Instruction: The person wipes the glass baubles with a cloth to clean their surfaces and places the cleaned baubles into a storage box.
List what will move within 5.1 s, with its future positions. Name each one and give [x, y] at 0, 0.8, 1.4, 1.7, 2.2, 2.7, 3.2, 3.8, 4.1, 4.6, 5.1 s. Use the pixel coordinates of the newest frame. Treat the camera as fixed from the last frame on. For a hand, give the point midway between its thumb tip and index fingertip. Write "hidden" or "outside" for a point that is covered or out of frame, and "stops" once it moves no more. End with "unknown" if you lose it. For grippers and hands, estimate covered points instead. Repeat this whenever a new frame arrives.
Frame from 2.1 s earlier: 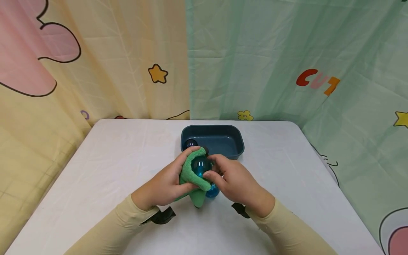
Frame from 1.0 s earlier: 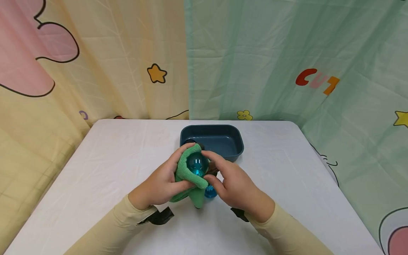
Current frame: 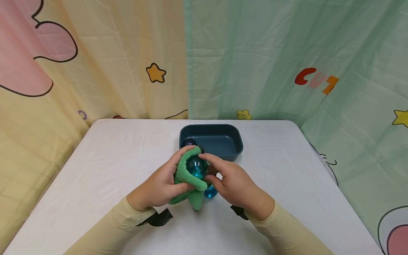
right hand: [200, 168] [202, 172] [202, 177] [201, 172] [200, 173] [201, 171] [200, 169] [199, 171] [200, 169] [201, 173] [200, 170]

